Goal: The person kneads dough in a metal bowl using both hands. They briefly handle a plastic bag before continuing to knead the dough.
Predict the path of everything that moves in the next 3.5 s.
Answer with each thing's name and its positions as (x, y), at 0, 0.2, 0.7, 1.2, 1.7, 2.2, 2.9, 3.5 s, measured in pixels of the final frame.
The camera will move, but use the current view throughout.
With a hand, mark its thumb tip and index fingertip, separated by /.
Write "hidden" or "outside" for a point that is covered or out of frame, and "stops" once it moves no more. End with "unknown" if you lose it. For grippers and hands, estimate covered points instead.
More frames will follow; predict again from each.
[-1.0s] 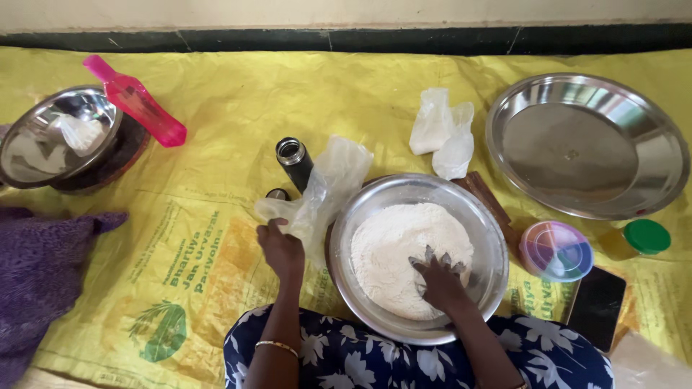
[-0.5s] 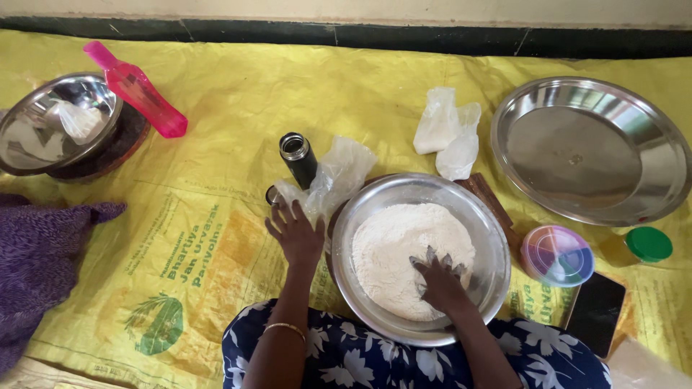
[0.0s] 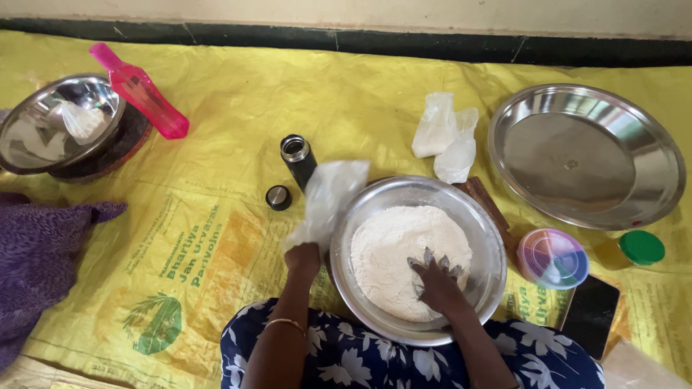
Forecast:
empty clear plastic bag: (327, 203) (312, 224) (333, 195) (320, 208) (319, 210) (312, 216) (317, 201) (317, 201)
left hand: (313, 257)/(314, 255) (315, 287)/(312, 280) (315, 226)/(295, 210) (329, 244)/(328, 225) (329, 229)/(333, 233) (330, 226)/(323, 234) (334, 227)/(327, 213) (342, 233)/(331, 214)
right hand: (421, 299)/(413, 261) (423, 297)/(414, 260) (421, 296)/(412, 260) (421, 295)/(413, 260) (422, 295)/(411, 259) (419, 294)/(406, 257) (416, 280)/(411, 250) (431, 266)/(427, 250)

